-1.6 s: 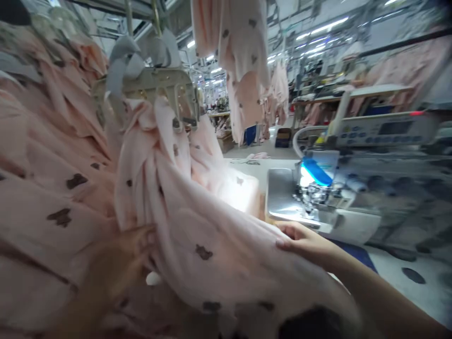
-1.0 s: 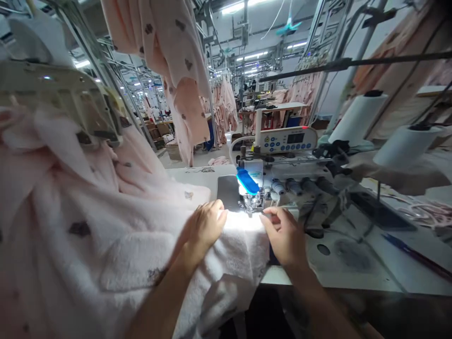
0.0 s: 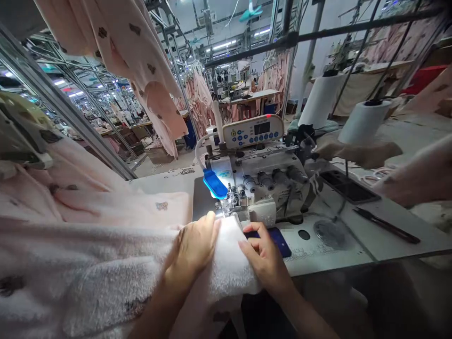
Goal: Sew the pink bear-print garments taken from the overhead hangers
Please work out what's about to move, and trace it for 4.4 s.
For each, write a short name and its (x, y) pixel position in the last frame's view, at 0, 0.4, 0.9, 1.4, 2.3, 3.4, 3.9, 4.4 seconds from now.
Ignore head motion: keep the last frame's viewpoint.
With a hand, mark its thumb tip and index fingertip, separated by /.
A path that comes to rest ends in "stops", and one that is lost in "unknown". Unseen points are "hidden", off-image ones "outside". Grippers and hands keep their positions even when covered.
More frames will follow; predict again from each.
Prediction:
pink bear-print fleece garment: (113, 268) (125, 267) (139, 267) (133, 278) (148, 266) (94, 279) outside (74, 300)
left hand: (216, 221)/(212, 229) (215, 209)/(213, 214) (236, 286)/(241, 264) (242, 302)/(246, 286) (214, 252)/(233, 234) (210, 193)/(213, 190) (27, 308)/(31, 265) (185, 258)/(173, 230)
right hand: (239, 239)/(242, 235) (236, 229)/(231, 218) (238, 260)/(239, 260) (251, 302)/(243, 310) (245, 251)/(238, 251) (228, 284)/(224, 265) unknown

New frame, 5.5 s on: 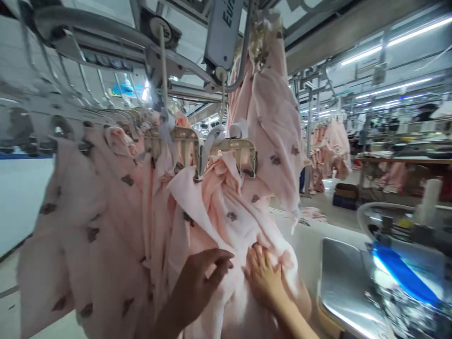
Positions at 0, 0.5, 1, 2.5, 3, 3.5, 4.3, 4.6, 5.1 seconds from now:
pink bear-print fleece garment: (251, 240) (276, 217) stops
pink bear-print fleece garment: (180, 245) (171, 255) (182, 265) hidden (92, 269) (217, 280) (238, 260) (238, 257) (231, 256)
left hand: (228, 263)/(235, 261) (152, 191)/(155, 191) (160, 237)/(155, 237) unknown
right hand: (249, 267)/(249, 251) (156, 257)/(157, 237) (198, 211)/(196, 215) unknown

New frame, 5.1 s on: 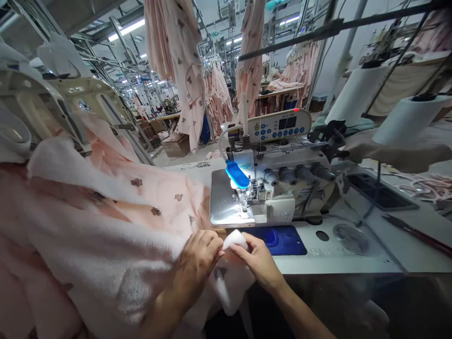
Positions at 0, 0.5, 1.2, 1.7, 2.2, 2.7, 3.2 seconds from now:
pink bear-print fleece garment: (113, 259) (132, 252) (141, 245) (151, 239) (158, 241) (158, 245) (154, 244)
left hand: (222, 251)/(222, 248) (233, 203)/(231, 207) (237, 219)/(230, 235) (233, 210)/(230, 216) (251, 250)/(252, 232) (247, 268)/(256, 255) (270, 317)/(260, 270)
right hand: (230, 243)/(231, 249) (254, 208)/(255, 204) (256, 231)/(258, 245) (254, 226)/(250, 221) (259, 241)/(258, 223) (255, 267)/(267, 283) (271, 268)/(264, 261)

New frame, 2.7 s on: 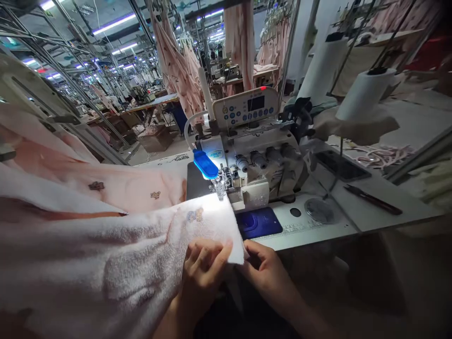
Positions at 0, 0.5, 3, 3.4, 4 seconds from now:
left hand: (226, 259)/(233, 245) (244, 307)/(235, 260) unknown
right hand: (232, 257)/(244, 270) (246, 256)/(239, 250) unknown

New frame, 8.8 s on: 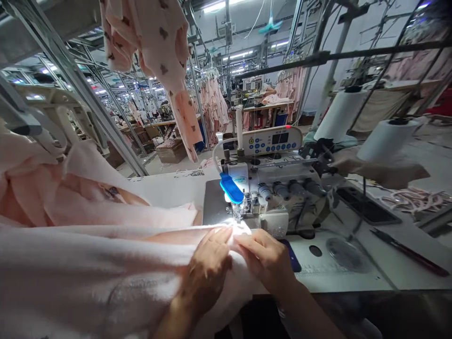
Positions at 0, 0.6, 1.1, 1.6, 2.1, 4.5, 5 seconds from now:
pink bear-print fleece garment: (117, 278) (130, 272) (137, 266) (138, 261) (146, 274) (103, 268) (28, 331)
left hand: (227, 252)/(238, 231) (231, 238)/(233, 245) (228, 225)/(223, 233) (239, 239)/(236, 225) (241, 292)/(251, 282) (219, 196)/(223, 190) outside
right hand: (241, 242)/(234, 237) (250, 252)/(248, 261) (251, 249)/(247, 239) (247, 258)/(249, 231) (248, 283)/(260, 302) (253, 270)/(247, 261) unknown

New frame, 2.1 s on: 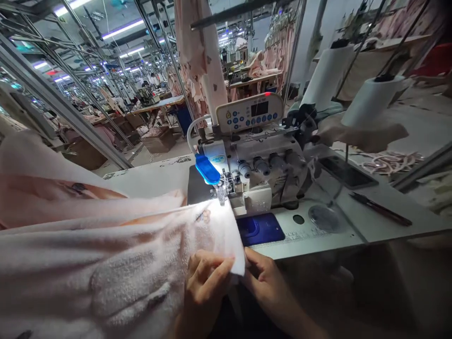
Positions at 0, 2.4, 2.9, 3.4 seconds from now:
pink bear-print fleece garment: (124, 268) (84, 268) outside hidden
left hand: (226, 268)/(233, 259) (203, 181)/(206, 175) outside unknown
right hand: (231, 259)/(243, 274) (238, 246)/(233, 239) unknown

